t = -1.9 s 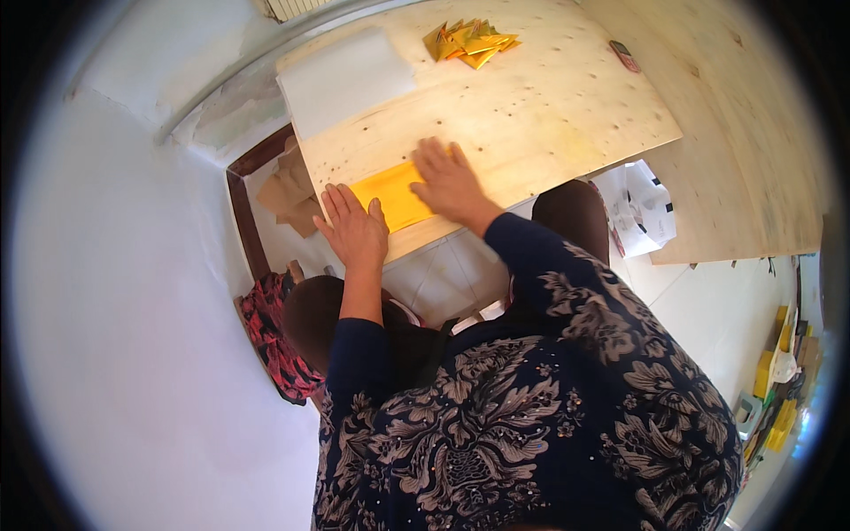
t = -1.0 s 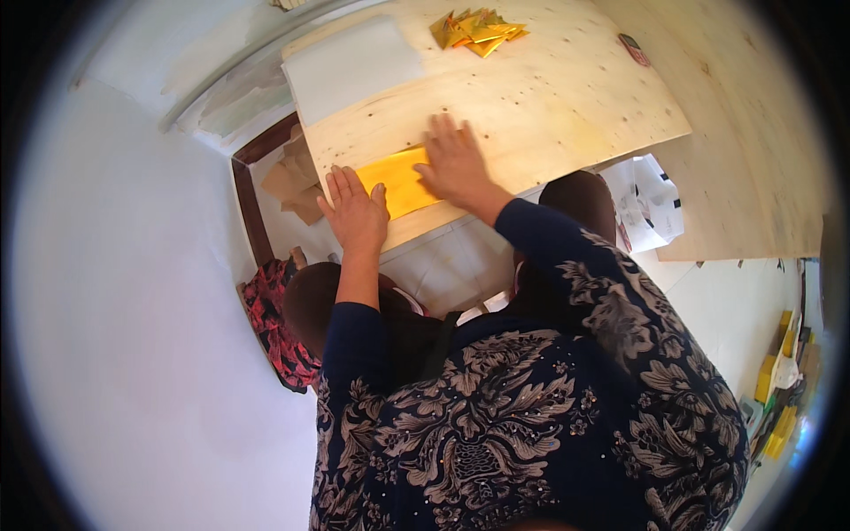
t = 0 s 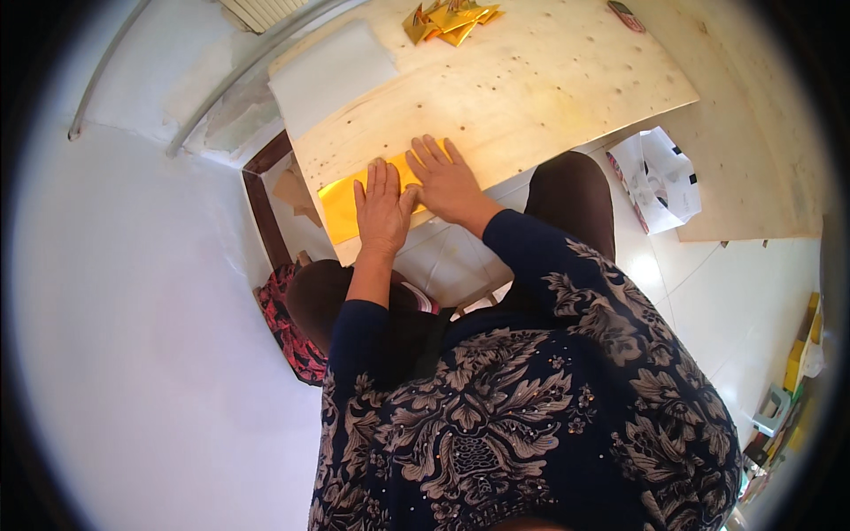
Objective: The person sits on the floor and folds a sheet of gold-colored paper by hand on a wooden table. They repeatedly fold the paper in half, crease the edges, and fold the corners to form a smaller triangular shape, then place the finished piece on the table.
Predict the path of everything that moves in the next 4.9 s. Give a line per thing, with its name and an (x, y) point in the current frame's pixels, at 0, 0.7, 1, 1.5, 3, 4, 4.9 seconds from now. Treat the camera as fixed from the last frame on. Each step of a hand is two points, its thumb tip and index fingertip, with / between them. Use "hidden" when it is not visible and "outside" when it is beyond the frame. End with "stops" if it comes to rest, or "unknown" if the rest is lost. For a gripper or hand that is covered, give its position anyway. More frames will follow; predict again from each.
gold foil paper sheet: (384, 191) (413, 226) (451, 260) (462, 297) (510, 308) (508, 248) (422, 213)
left hand: (414, 192)/(388, 163) (440, 233)/(398, 195) (454, 238)/(431, 189) (450, 258)/(438, 240) (522, 267)/(507, 265) (373, 276)/(366, 264) (325, 215)/(328, 220)
right hand: (411, 189)/(410, 154) (471, 220)/(474, 217) (511, 260)/(507, 249) (530, 274)/(533, 259) (533, 265)/(536, 260) (664, 158)/(648, 155) (499, 142)/(495, 148)

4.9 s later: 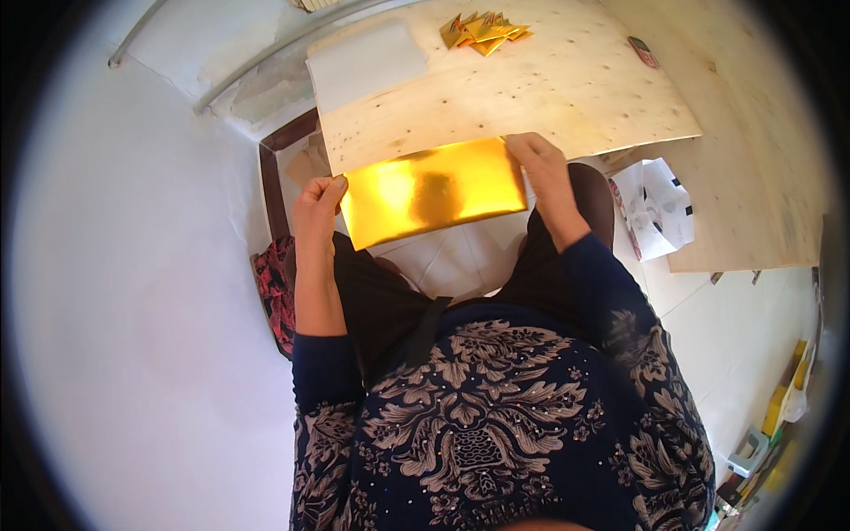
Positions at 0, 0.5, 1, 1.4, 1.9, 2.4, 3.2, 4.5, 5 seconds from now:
gold foil paper sheet: (433, 191) (412, 170) (414, 172) (418, 169) (425, 163) (415, 167) (411, 165) (415, 179) (455, 237)
left hand: (342, 180)/(344, 185) (349, 163)/(337, 164) (417, 167)/(386, 143) (388, 171)/(355, 155) (381, 177)/(358, 155) (399, 167)/(369, 147) (382, 183)/(354, 164) (386, 214)/(354, 192) (434, 202)/(424, 154)
right hand: (512, 137)/(507, 144) (463, 132)/(469, 135) (463, 132)/(469, 135) (462, 133)/(467, 130) (372, 170)/(374, 148) (443, 161)/(449, 130) (397, 168)/(398, 138) (476, 180)/(477, 191) (513, 238)/(520, 237)

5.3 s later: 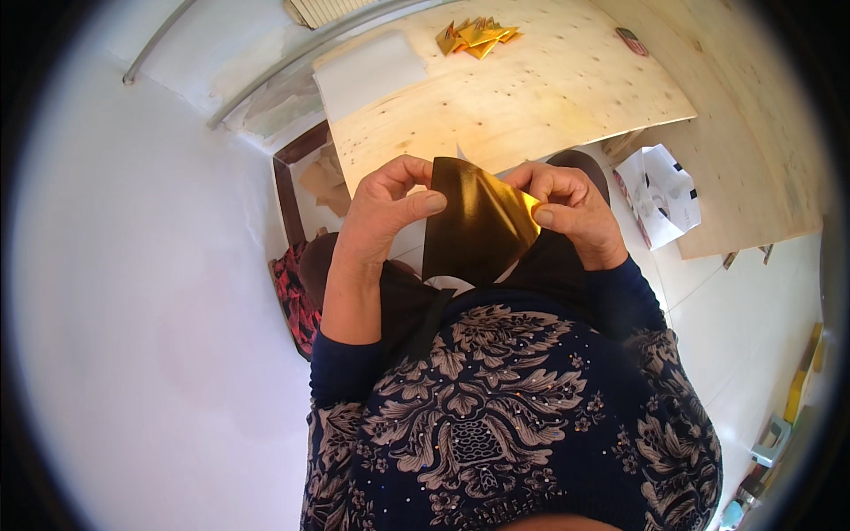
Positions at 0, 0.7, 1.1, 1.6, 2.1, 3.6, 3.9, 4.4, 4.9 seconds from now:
gold foil paper sheet: (471, 223) (473, 233) (468, 213) (508, 222) (469, 153) (422, 156) (421, 166) (419, 159) (413, 160)
left hand: (441, 201)/(434, 178) (434, 193)/(428, 183) (447, 196)/(440, 197) (484, 218)/(469, 212) (395, 175)/(391, 172) (408, 163)/(407, 148) (447, 164)/(426, 135) (455, 168)/(441, 157) (458, 160)/(450, 167)
right hand: (539, 216)/(540, 219) (556, 217)/(550, 217) (503, 191)/(489, 156) (523, 157)/(525, 158) (535, 72)/(532, 76) (485, 183)/(488, 179) (484, 184)/(486, 179) (471, 166)/(473, 163) (460, 145)/(465, 149)

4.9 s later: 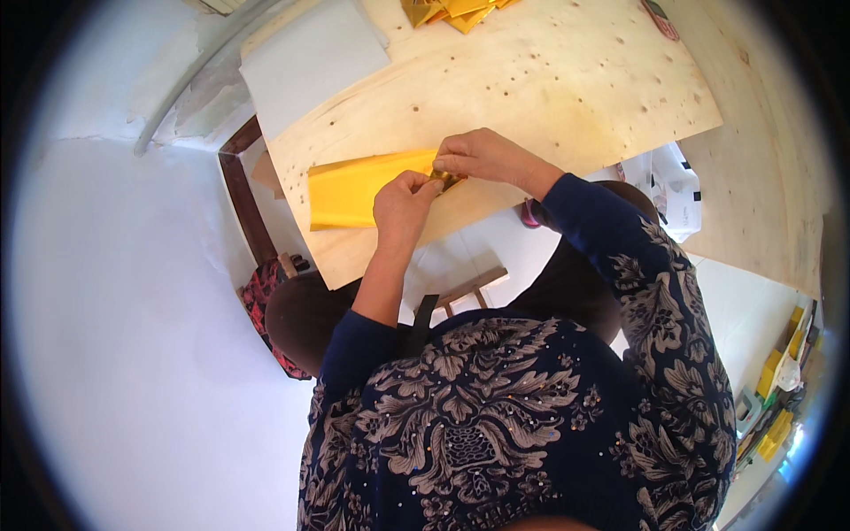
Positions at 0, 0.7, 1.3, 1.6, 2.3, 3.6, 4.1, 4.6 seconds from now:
left hand: (437, 183)/(426, 186) (405, 176)/(400, 183) (404, 175)/(401, 182) (402, 178)/(398, 185) (401, 175)/(388, 178) (398, 171)/(382, 174) (402, 172)/(382, 173) (404, 192)/(377, 178)
right hand: (440, 170)/(446, 169) (456, 171)/(458, 158) (469, 187)/(451, 164) (468, 195)/(448, 168) (462, 192)/(448, 161) (467, 188)/(454, 161) (463, 177)/(450, 156) (408, 165)/(394, 156)

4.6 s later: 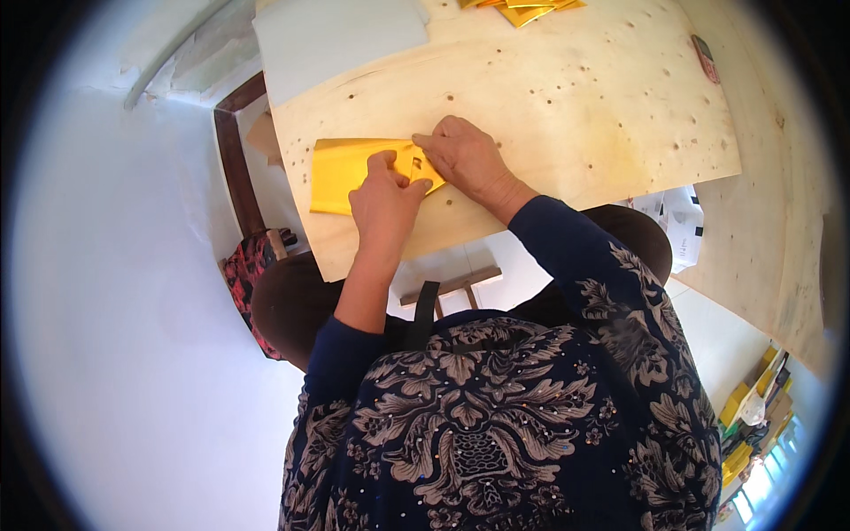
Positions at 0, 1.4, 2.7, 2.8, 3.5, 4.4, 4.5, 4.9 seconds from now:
gold foil paper sheet: (380, 175) (389, 166) (393, 167) (394, 168) (411, 230) (411, 214) (405, 216) (485, 278)
left hand: (420, 181)/(392, 161) (452, 245)/(426, 196) (453, 246)/(430, 195) (452, 246)/(430, 195) (444, 269)/(427, 257) (450, 242)/(437, 225) (455, 236)/(437, 210) (462, 269)/(447, 252)
right hand: (430, 152)/(417, 140) (424, 141)/(423, 131) (433, 182)/(428, 147) (433, 184)/(429, 148) (466, 242)/(459, 209) (470, 218)/(474, 203) (467, 221)/(472, 209) (493, 267)/(500, 241)

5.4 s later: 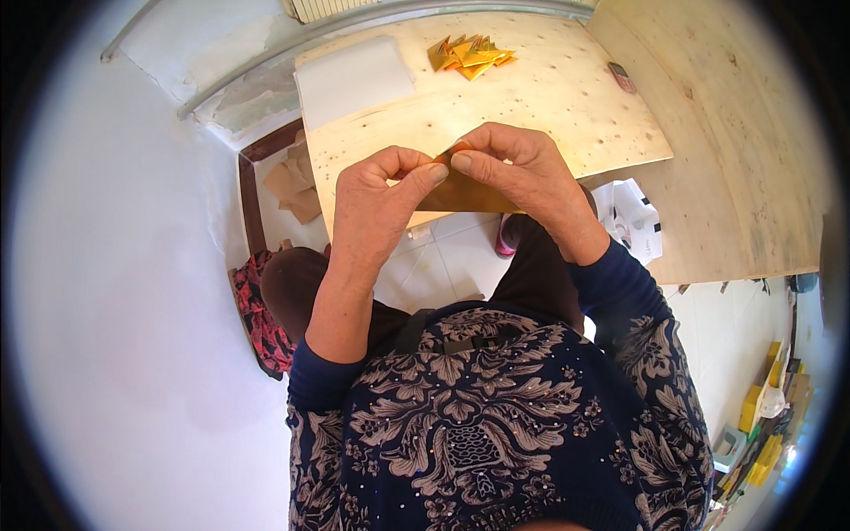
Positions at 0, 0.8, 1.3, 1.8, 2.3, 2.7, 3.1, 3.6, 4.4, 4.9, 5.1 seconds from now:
gold foil paper sheet: (456, 187) (462, 202) (408, 155) (373, 151) (383, 160) stops
left hand: (439, 169)/(434, 172) (441, 176)/(437, 183) (379, 164)/(369, 154) (368, 177)/(371, 168) (423, 178)/(414, 173) (418, 170)/(413, 170) (419, 170)/(412, 174) (415, 167)/(408, 175) (409, 167)/(403, 175) stops
right hand: (453, 159)/(449, 157) (451, 161)/(452, 167) (433, 104)/(430, 106) (427, 176)/(422, 168) (425, 172)/(431, 173) (423, 165)/(430, 168) (420, 161)/(427, 167) (461, 190)/(452, 174) (466, 194)/(456, 174) stops

